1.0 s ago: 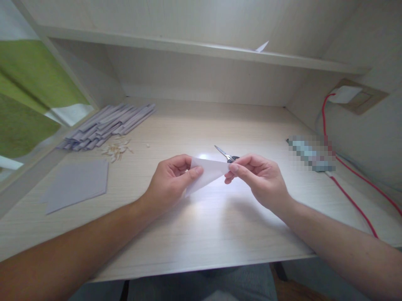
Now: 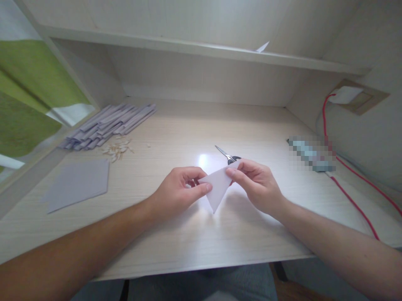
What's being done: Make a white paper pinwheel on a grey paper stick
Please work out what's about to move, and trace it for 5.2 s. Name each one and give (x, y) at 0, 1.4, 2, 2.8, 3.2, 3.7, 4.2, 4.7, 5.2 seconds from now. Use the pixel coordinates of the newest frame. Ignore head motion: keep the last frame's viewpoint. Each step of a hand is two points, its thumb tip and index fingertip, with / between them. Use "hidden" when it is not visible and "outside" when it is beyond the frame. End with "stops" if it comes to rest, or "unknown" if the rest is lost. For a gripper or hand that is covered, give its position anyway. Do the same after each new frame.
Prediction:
white paper square: (217, 185) (215, 171) (209, 162) (217, 175) (217, 178) (219, 188) (207, 188) (208, 158) (209, 163)
left hand: (212, 187)/(210, 193) (209, 177)/(200, 190) (202, 168)/(195, 181) (211, 178)/(200, 191) (212, 182)/(201, 194) (212, 189)/(202, 198) (204, 182)/(196, 189) (205, 170)/(199, 177) (204, 179)/(204, 181)
right hand: (227, 170)/(229, 181) (218, 183)/(219, 194) (216, 186)/(221, 194) (222, 178)/(219, 189) (224, 174)/(222, 185) (229, 166)/(227, 175) (228, 173)/(233, 180) (232, 161)/(233, 168) (226, 169)/(227, 173)

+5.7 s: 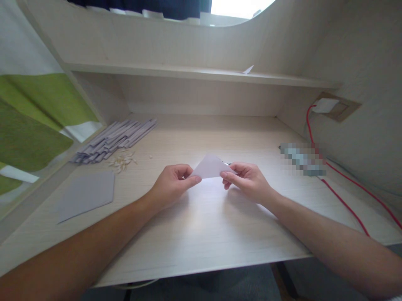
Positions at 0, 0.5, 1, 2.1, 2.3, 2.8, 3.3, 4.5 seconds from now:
white paper square: (210, 167) (207, 161) (208, 168) (208, 185) (211, 193) (220, 184) (212, 189) (208, 168)
left hand: (201, 178)/(194, 184) (195, 165)/(192, 172) (198, 171)/(197, 171) (205, 179)/(203, 185) (207, 183)/(204, 188) (207, 187)/(217, 179) (199, 184)/(208, 180) (189, 164)/(188, 163)
right hand: (220, 174)/(225, 183) (221, 172)/(225, 182) (222, 176)/(219, 174) (217, 187)/(215, 190) (213, 192)/(218, 199) (218, 180)/(219, 187) (224, 183)/(220, 180) (228, 168)/(228, 166)

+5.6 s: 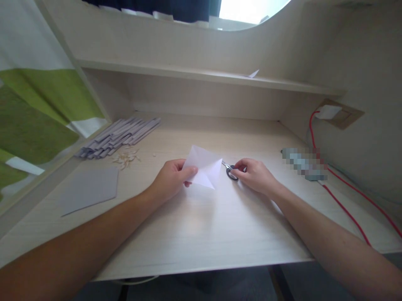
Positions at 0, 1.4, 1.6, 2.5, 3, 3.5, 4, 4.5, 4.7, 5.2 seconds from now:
white paper square: (203, 167) (201, 157) (199, 157) (212, 176) (197, 158) (193, 152) stops
black-handled scissors: (229, 169) (228, 177) (230, 179) (237, 164) (233, 164) (221, 182) stops
left hand: (198, 170)/(194, 178) (198, 162)/(196, 169) (197, 161)/(195, 169) (211, 179)/(204, 194) (196, 163)/(190, 178) (190, 157)/(183, 169) (190, 161)/(184, 173) stops
right hand: (232, 171)/(234, 171) (233, 180)/(233, 181) (236, 185)/(238, 185) (226, 177)/(226, 177) (226, 175)/(229, 182) (218, 199)/(224, 199) (219, 203)/(230, 201) stops

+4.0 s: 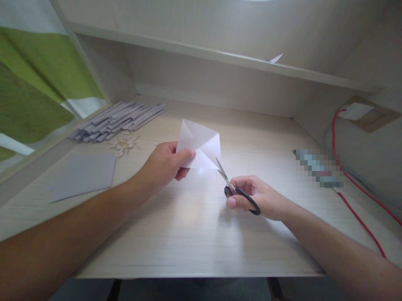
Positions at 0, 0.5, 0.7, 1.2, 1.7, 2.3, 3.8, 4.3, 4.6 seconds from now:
white paper square: (199, 147) (200, 147) (200, 147) (200, 147) (199, 146) (201, 146) (201, 147) (205, 154) (206, 155)
left hand: (195, 155)/(187, 167) (195, 155)/(188, 167) (194, 155)/(188, 167) (195, 155)/(189, 167) (195, 155)/(187, 167) (196, 153)/(187, 165) (197, 156)/(187, 167) (201, 161)/(189, 174) (202, 163)/(191, 175)

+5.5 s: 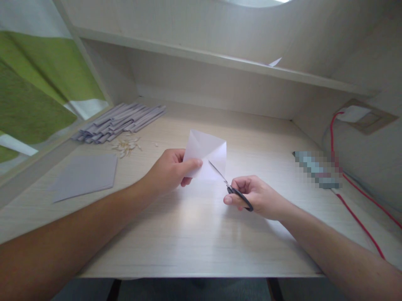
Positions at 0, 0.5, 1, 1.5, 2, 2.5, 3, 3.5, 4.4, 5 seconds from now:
white paper square: (206, 156) (206, 155) (199, 148) (210, 171) (223, 174) (221, 170) (206, 150) (202, 145) (202, 149) (204, 145)
black-handled scissors: (228, 185) (228, 185) (229, 185) (254, 160) (252, 166) (250, 168) (239, 170) (229, 188) stops
left hand: (202, 164)/(191, 177) (201, 164)/(190, 177) (197, 156)/(189, 163) (197, 170)/(198, 174) (219, 181)/(212, 175) (217, 177)/(210, 187) (202, 158)/(191, 172) (199, 152)/(188, 168) (200, 156)/(190, 172) (200, 155)/(190, 172)
right hand: (222, 204)/(240, 202) (222, 203)/(240, 201) (223, 204)/(238, 201) (233, 174)/(239, 170) (232, 180)/(235, 178) (231, 184)/(230, 179) (229, 182)/(230, 189) (224, 210)/(233, 205) (223, 207)/(235, 205) (223, 204)/(234, 205)

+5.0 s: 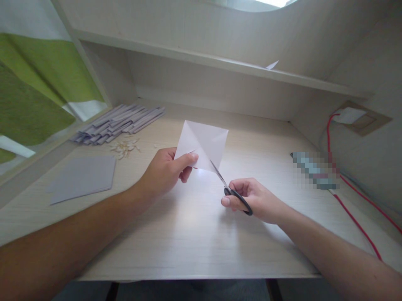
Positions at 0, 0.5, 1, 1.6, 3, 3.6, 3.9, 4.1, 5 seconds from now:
white paper square: (202, 146) (201, 147) (200, 149) (201, 148) (207, 157) (207, 157) (208, 156) (208, 156) (204, 151)
left hand: (198, 156)/(188, 174) (198, 156)/(188, 174) (198, 157)/(188, 173) (198, 157)/(187, 174) (208, 170)/(192, 186) (207, 169)/(192, 185) (207, 169)/(192, 185) (207, 170)/(192, 186) (200, 161)/(189, 175)

